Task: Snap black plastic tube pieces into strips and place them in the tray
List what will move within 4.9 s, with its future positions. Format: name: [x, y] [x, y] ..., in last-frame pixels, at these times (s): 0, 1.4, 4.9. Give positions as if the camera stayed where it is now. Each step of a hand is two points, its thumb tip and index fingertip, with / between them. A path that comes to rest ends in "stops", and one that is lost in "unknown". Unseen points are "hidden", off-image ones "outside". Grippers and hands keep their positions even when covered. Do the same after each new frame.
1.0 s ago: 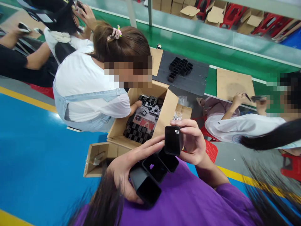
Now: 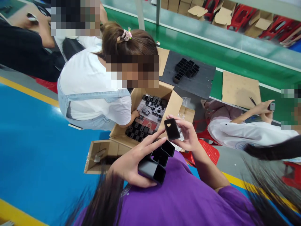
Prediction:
single black plastic tube piece: [172, 129] [164, 128] [147, 106]
left hand: [156, 183]/[167, 138] [148, 183]/[158, 136] unknown
right hand: [169, 141]/[176, 123] [165, 138]/[167, 122] [144, 108]/[144, 104]

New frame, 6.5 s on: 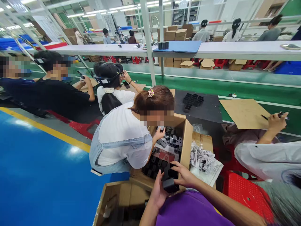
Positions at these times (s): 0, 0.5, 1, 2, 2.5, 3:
strip of three black tube pieces: [169, 179] [168, 176] [168, 170] [173, 173] [177, 174] [175, 173]
left hand: [161, 169]/[168, 171] [162, 168]/[171, 174] [161, 161]/[167, 162] [163, 158]/[174, 160] [161, 158]/[178, 159] [158, 159]/[176, 159]
right hand: [172, 182]/[168, 175] [172, 184]/[167, 175] [174, 175]/[168, 166] [175, 181]/[172, 154] [179, 187]/[178, 150] [188, 190]/[181, 156]

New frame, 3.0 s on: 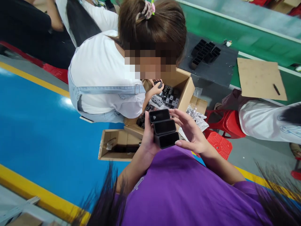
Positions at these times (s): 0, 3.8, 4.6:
strip of three black tube pieces: [164, 128] [198, 65] [194, 60]
left hand: [147, 113]/[168, 115] [168, 129]/[168, 124] [168, 126]/[170, 126]
right hand: [176, 143]/[175, 111] [198, 67]/[199, 64] [181, 96]/[178, 95]

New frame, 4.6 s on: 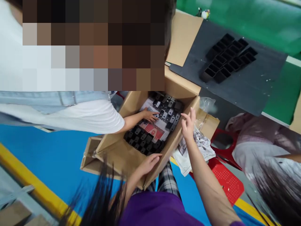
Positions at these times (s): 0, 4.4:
left hand: [159, 158]/[162, 155] [100, 198]/[110, 180]
right hand: [182, 120]/[179, 116] [156, 150]/[156, 145]

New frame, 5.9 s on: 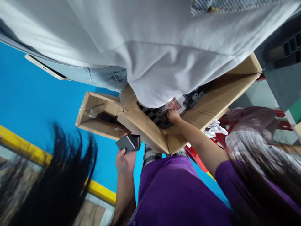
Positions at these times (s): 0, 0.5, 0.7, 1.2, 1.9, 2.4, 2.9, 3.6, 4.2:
pair of black tube pieces: [129, 144] [133, 150] [161, 173] outside outside [205, 212] [197, 204] [201, 202] [200, 200]
row of three black tube pieces: [170, 117] [173, 131] [175, 142] [196, 171] [199, 171] [202, 174] [203, 172] [208, 178] [211, 176]
left hand: [124, 147]/[125, 134] [130, 159]/[128, 139] [157, 192]/[157, 154] outside/[218, 210] outside/[243, 201] outside/[220, 175] outside/[212, 165] outside/[209, 160] outside/[209, 161]

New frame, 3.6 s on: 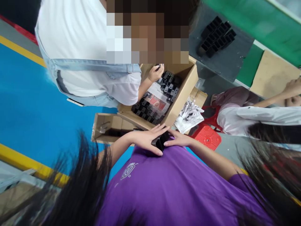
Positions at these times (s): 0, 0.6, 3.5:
pair of black tube pieces: [159, 144] [159, 144] [153, 153]
row of three black tube pieces: [167, 136] [168, 134] [180, 130]
left hand: [163, 160]/[167, 127] [163, 158]/[168, 127] [156, 171]/[164, 147]
right hand: [163, 145]/[157, 129] [163, 141]/[158, 129] [176, 119]/[172, 119]

